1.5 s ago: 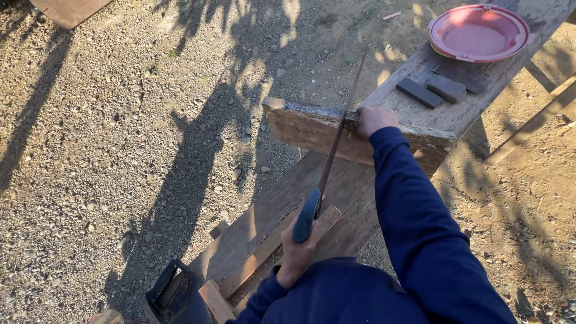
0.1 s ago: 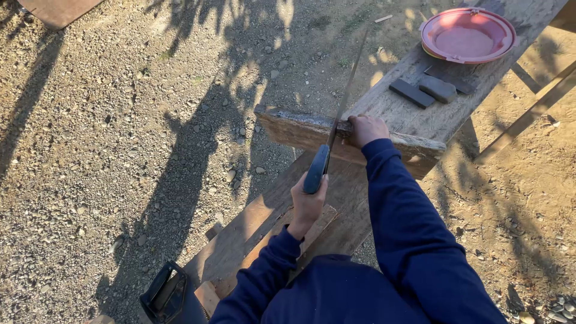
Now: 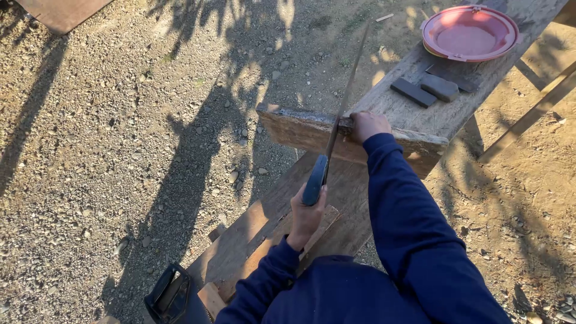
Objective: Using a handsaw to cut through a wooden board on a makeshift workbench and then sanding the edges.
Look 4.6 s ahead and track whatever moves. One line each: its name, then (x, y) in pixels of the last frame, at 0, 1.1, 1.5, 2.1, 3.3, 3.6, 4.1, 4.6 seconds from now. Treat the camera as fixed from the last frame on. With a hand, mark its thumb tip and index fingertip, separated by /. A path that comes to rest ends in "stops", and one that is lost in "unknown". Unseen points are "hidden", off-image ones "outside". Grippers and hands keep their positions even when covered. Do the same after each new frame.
handsaw with blue handle: (337, 128) (326, 162) (336, 127) (323, 165) (334, 135) (325, 180) (336, 133) (323, 164)
left hand: (326, 189)/(324, 190) (308, 231)/(306, 228) (325, 185)/(322, 187) (306, 231)/(303, 227) (325, 195)/(322, 194) (309, 250)/(307, 249) (323, 193)/(321, 195) (306, 231)/(303, 230)
right hand: (345, 140)/(353, 122) (355, 131)/(353, 116) (343, 145)/(351, 125) (345, 140)/(354, 121) (348, 139)/(355, 119) (349, 147)/(357, 129) (345, 145)/(353, 124) (343, 144)/(354, 126)

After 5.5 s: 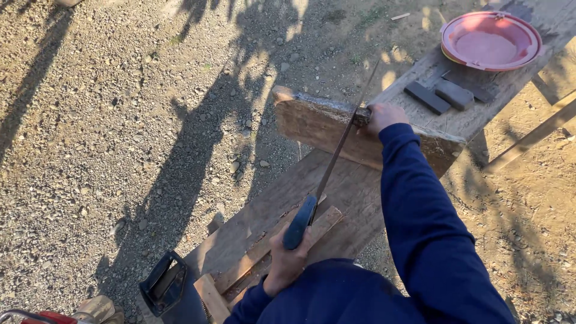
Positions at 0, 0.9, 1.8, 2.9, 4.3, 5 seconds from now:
handsaw with blue handle: (333, 162) (339, 142) (344, 137) (345, 127) (346, 135) (341, 164)
weathered wooden board: (366, 134) (361, 138) (362, 138) (360, 142) (359, 149) (354, 168)
left hand: (309, 230)/(306, 232) (317, 203)/(314, 200) (322, 196)/(318, 197) (332, 180)/(329, 180) (323, 198)/(320, 201) (318, 235)/(315, 235)
right hand: (358, 134)/(370, 113) (356, 133)/(364, 120) (355, 141)/(366, 122) (352, 142)/(362, 123) (349, 154)/(359, 136) (342, 191)/(359, 166)

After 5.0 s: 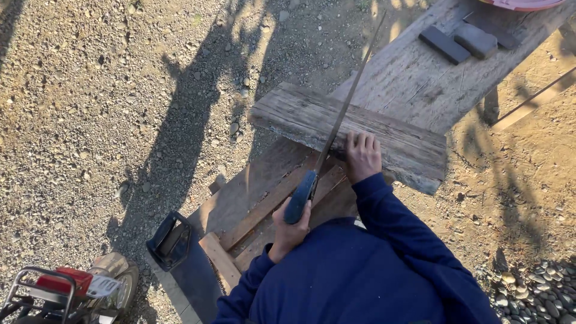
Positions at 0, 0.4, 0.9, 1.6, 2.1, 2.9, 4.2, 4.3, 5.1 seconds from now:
handsaw with blue handle: (335, 131) (335, 136) (335, 142) (338, 130) (334, 125) (335, 128) (345, 93) (350, 76) (346, 69)
weathered wooden board: (349, 133) (349, 138) (350, 138) (352, 135) (352, 126) (352, 129) (363, 98) (361, 97) (354, 91)
left hand: (310, 204)/(307, 204) (311, 210)/(308, 208) (315, 215)/(309, 214) (320, 203)/(315, 201) (310, 200)/(307, 197) (310, 203)/(306, 202) (322, 161)/(318, 158) (330, 142)/(325, 142) (324, 134)/(320, 135)
right hand: (336, 157)/(354, 131) (347, 162)/(351, 133) (352, 162)/(351, 136) (355, 152)/(357, 126) (359, 140)/(357, 123) (353, 152)/(353, 126) (369, 99)/(372, 88) (369, 93)/(371, 85) (356, 100)/(361, 76)

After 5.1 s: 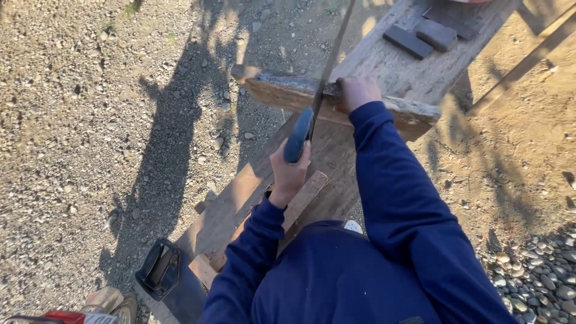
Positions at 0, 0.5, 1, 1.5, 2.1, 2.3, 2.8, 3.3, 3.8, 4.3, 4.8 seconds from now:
handsaw with blue handle: (323, 81) (314, 113) (327, 81) (302, 140) (322, 89) (310, 123) (323, 77) (303, 141) (325, 82) (302, 143) (319, 99)
left hand: (309, 145)/(305, 146) (295, 193)/(292, 192) (306, 145)/(305, 147) (282, 219)/(279, 218) (301, 166)/(300, 167) (288, 203)/(288, 204) (301, 144)/(300, 148) (281, 221)/(280, 219) (303, 154)/(302, 159) (277, 219)/(276, 216) (297, 177)/(296, 179)
right hand: (338, 109)/(340, 86) (342, 96)/(343, 85) (338, 102)/(341, 87) (338, 92)/(342, 83) (344, 89)/(344, 80) (341, 91)/(342, 82) (337, 98)/(339, 84) (345, 88)/(345, 81) (343, 90)/(339, 81) (340, 96)/(344, 82) (343, 91)/(347, 81)

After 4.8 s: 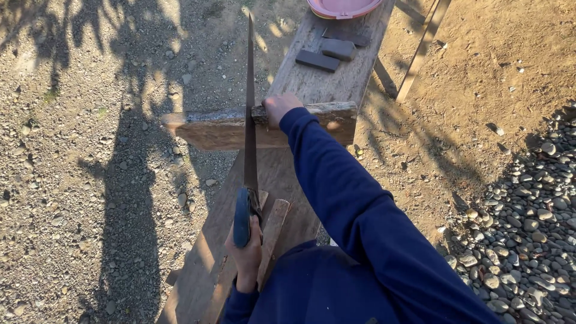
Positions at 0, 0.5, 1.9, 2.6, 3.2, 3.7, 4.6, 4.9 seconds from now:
handsaw with blue handle: (250, 140) (248, 140) (255, 175) (251, 137) (248, 123) (253, 167) (255, 163) (254, 184)
left hand: (255, 219)/(256, 222) (244, 215)/(245, 217) (259, 263)/(259, 264) (256, 218)/(257, 223) (249, 196)/(250, 201) (261, 252)/(262, 260) (260, 247)/(261, 251) (257, 267)/(251, 262)

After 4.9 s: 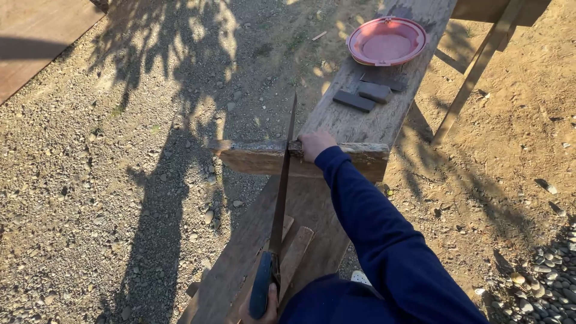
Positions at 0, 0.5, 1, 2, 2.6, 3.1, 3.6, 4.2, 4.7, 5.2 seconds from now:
handsaw with blue handle: (281, 205) (283, 150) (277, 199) (278, 195) (285, 201) (287, 163) (287, 192) (287, 178) (290, 148) (289, 175)
weathered wooden board: (301, 160) (296, 166) (299, 158) (297, 158) (305, 157) (304, 156) (309, 152) stops
left hand: (273, 287)/(267, 281) (280, 211)/(281, 215) (267, 277)/(267, 278) (270, 268)/(267, 265) (277, 276)/(275, 274) (281, 226)/(278, 222) (281, 267)/(280, 264) (285, 248)/(282, 244) (287, 205)/(286, 207) (283, 245)/(278, 239)
right hand: (304, 157)/(305, 143) (302, 165)/(299, 155) (302, 152)/(302, 143) (303, 153)/(303, 145) (311, 147)/(311, 141) (305, 153)/(305, 138) (313, 142)/(312, 135) (305, 156)/(307, 136) (308, 160)/(308, 141) (309, 153)/(311, 136)

